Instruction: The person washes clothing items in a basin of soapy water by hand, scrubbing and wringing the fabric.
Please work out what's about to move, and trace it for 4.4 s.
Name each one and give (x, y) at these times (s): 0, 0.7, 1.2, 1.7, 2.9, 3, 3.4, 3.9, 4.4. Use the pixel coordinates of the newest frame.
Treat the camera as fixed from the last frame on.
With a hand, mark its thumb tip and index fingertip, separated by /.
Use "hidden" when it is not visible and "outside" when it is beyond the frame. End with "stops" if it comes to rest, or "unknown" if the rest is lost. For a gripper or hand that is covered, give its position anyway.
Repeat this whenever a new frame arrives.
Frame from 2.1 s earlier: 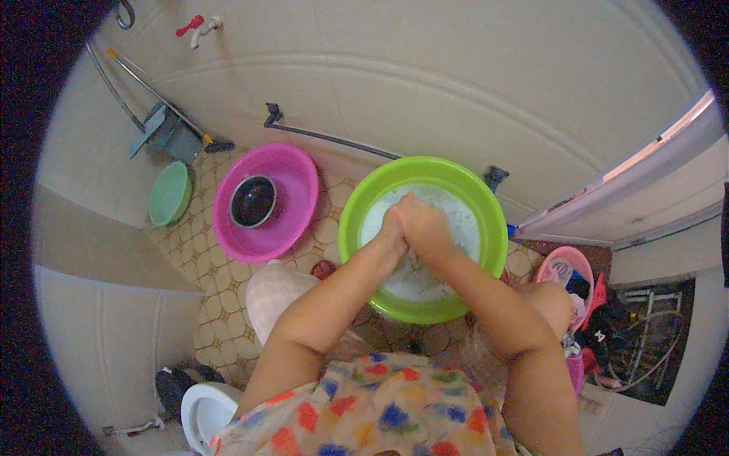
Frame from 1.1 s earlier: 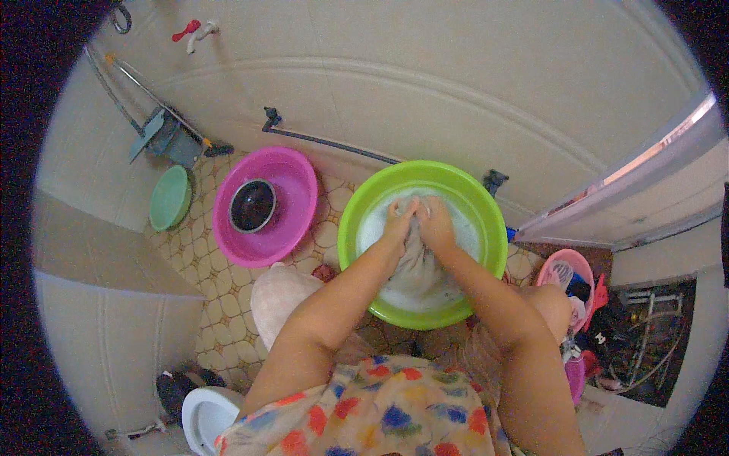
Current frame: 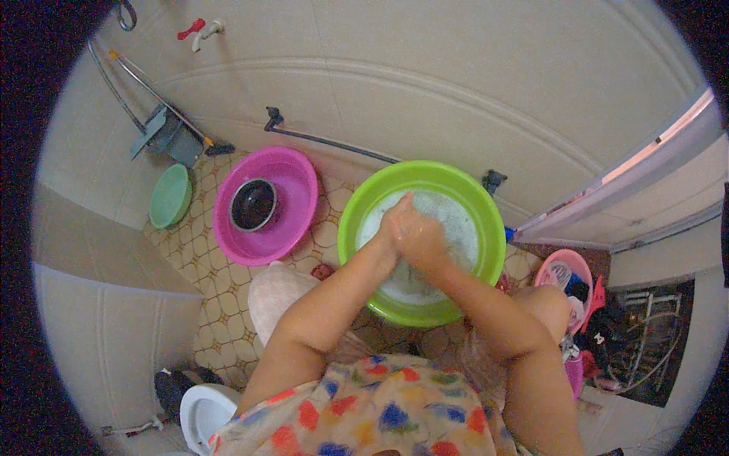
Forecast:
grey-beige garment with blue print: (415, 271) (422, 246) (412, 259) (412, 274) (422, 247) (420, 244) (410, 242) (431, 244) (422, 237)
left hand: (415, 200)/(429, 206) (413, 195)/(426, 196) (405, 220)/(404, 207) (409, 197)/(423, 201) (414, 197)/(428, 199) (408, 193)/(420, 192) (396, 192)/(402, 187) (410, 236)/(404, 230) (382, 196)/(388, 197)
right hand: (407, 213)/(415, 214) (429, 192)/(433, 197) (425, 229)/(432, 219) (398, 225)/(406, 224) (434, 191)/(440, 192) (433, 194)/(439, 194) (430, 220)/(430, 223) (456, 203)/(445, 206) (448, 216)/(452, 210)

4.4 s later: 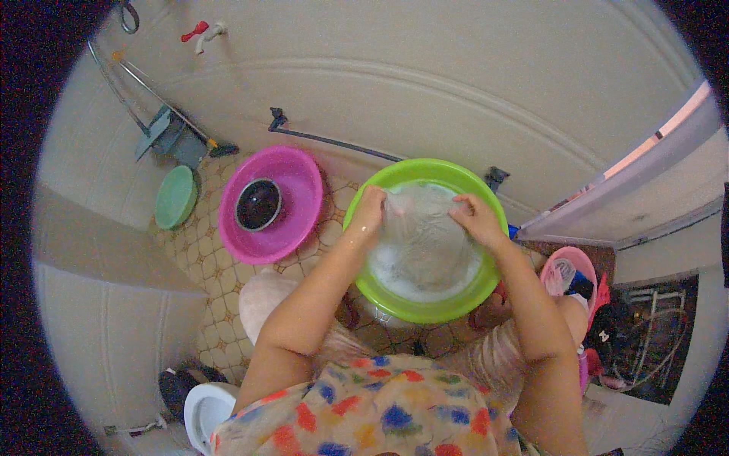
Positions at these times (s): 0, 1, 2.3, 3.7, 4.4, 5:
grey-beige garment with blue print: (426, 234) (415, 235) (431, 242) (428, 235) (429, 249) (431, 254)
left hand: (386, 193)/(393, 194) (382, 191)/(386, 186) (404, 191)/(415, 197) (405, 187)/(410, 186) (421, 209)/(414, 201) (416, 200)/(435, 202)
right hand: (452, 213)/(456, 207) (445, 234)/(447, 218) (399, 230)/(400, 220) (445, 184)/(455, 184) (431, 215)/(439, 205) (423, 203)/(426, 204)

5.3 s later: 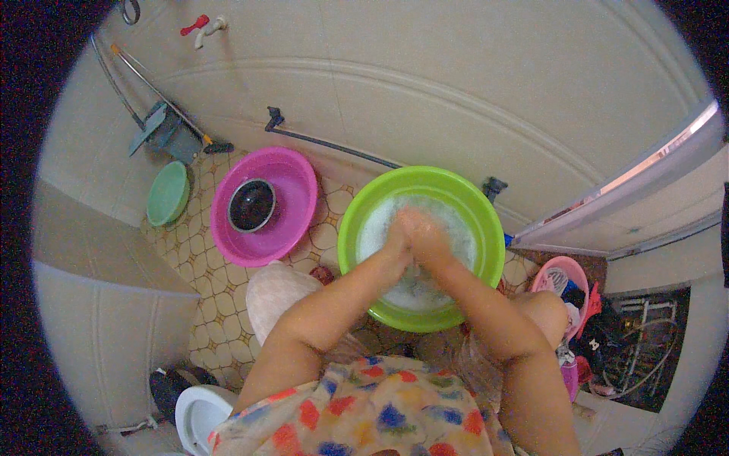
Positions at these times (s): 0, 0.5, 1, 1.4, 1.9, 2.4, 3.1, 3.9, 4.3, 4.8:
grey-beige garment with blue print: (418, 271) (414, 255) (410, 247) (415, 259) (423, 250) (420, 254) (421, 266) (423, 248) (420, 271) (426, 258)
left hand: (410, 211)/(430, 212) (410, 204)/(424, 209) (404, 212)/(403, 206) (407, 204)/(421, 208) (414, 202)/(415, 199) (407, 228)/(405, 211) (419, 206)/(435, 212) (413, 209)/(421, 208) (414, 202)/(434, 210) (418, 203)/(436, 205)
right hand: (410, 219)/(415, 215) (417, 208)/(422, 213) (428, 225)/(441, 216) (395, 234)/(400, 225) (432, 205)/(439, 205) (428, 234)/(434, 225) (418, 216)/(421, 214) (432, 217)/(441, 209) (409, 225)/(417, 225) (424, 208)/(429, 204)

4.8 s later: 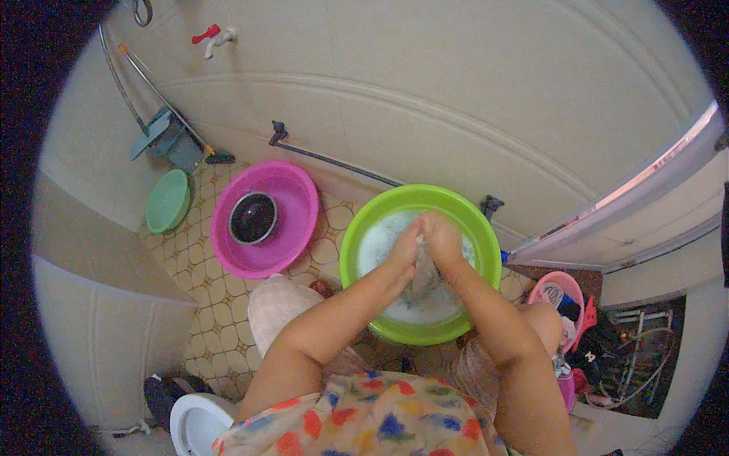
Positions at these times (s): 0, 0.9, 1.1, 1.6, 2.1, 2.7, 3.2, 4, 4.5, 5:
grey-beige garment with blue print: (423, 274) (422, 257) (428, 260) (401, 251) (420, 250) (420, 254) (428, 247) (411, 254) (415, 261) (406, 276)
left hand: (416, 220)/(433, 222) (409, 233)/(409, 226) (419, 238)/(420, 231) (392, 204)/(399, 208) (394, 227)/(389, 212) (392, 227)/(392, 220) (403, 234)/(403, 231) (385, 225)/(389, 220) (400, 244)/(400, 229) (401, 220)/(410, 220)
right hand: (422, 225)/(426, 221) (450, 217)/(450, 216) (452, 217)/(451, 215) (427, 260)/(425, 252) (452, 234)/(452, 238) (434, 254)/(439, 232) (460, 225)/(449, 230) (446, 249)/(436, 245) (422, 247)/(432, 231) (403, 245)/(413, 235)

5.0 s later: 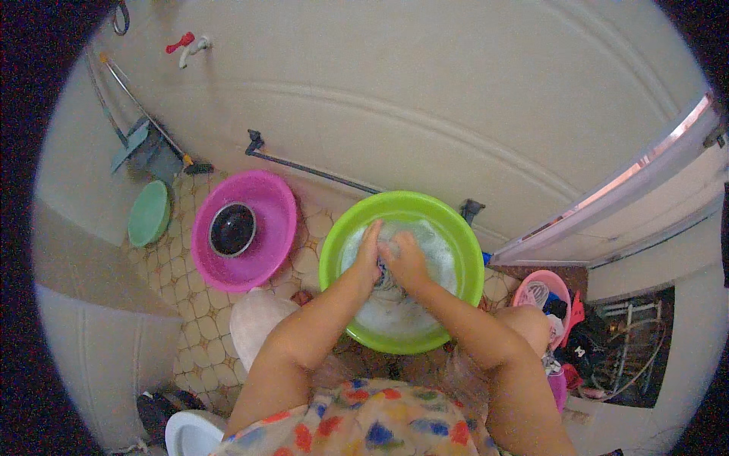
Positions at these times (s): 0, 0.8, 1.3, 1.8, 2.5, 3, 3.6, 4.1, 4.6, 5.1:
grey-beige garment with blue print: (388, 283) (407, 268) (391, 288) (401, 286) (403, 268) (408, 271) (411, 272) (417, 266) (404, 279) (395, 298)
left hand: (381, 227)/(391, 226) (387, 244)/(387, 229) (386, 232)/(399, 234) (396, 238)/(413, 244) (391, 230)/(394, 232) (380, 249)/(382, 238) (388, 238)/(390, 228) (394, 236)/(392, 226) (393, 241)/(397, 236) (394, 229)/(409, 236)
right hand: (385, 252)/(394, 241) (416, 239)/(421, 236) (393, 254)/(401, 250) (400, 255)/(406, 250) (426, 253)/(417, 254) (439, 248)/(429, 249) (447, 249)/(437, 242) (439, 239)/(433, 234) (414, 245)/(420, 236) (388, 262)/(395, 261)

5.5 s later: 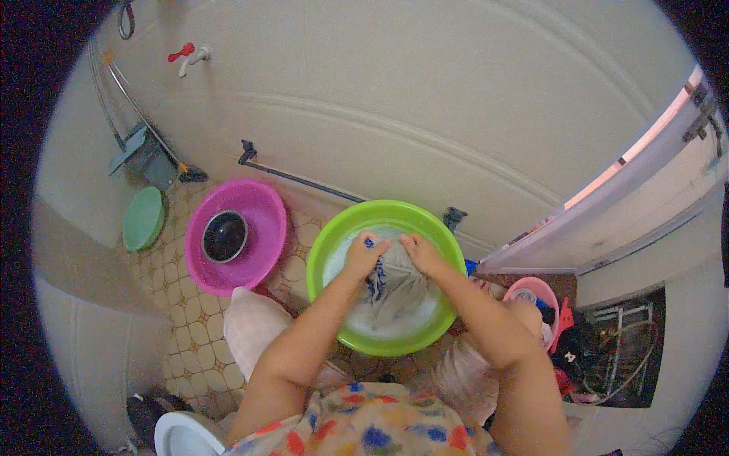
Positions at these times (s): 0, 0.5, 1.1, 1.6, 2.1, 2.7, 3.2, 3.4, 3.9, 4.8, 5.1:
grey-beige garment with blue print: (394, 285) (384, 281) (373, 296) (386, 286) (386, 283) (382, 297) (379, 277) (389, 272) (375, 282) (390, 291) (385, 294)
left hand: (379, 244)/(378, 241) (369, 252)/(367, 239) (369, 227)/(382, 231) (375, 237)/(383, 243) (366, 242)/(368, 243) (375, 237)/(391, 242) (357, 230)/(363, 232) (362, 258)/(366, 245) (362, 249)/(357, 241) (369, 235)/(387, 239) (373, 236)/(390, 240)
right hand: (399, 244)/(405, 246) (392, 250)/(398, 246) (367, 258)/(373, 252) (389, 243)/(395, 245) (390, 253)/(398, 249) (372, 255)/(381, 259) (398, 251)/(399, 251) (415, 230)/(411, 234) (382, 259)/(386, 247) (376, 243)/(383, 248) (377, 243)/(384, 245)

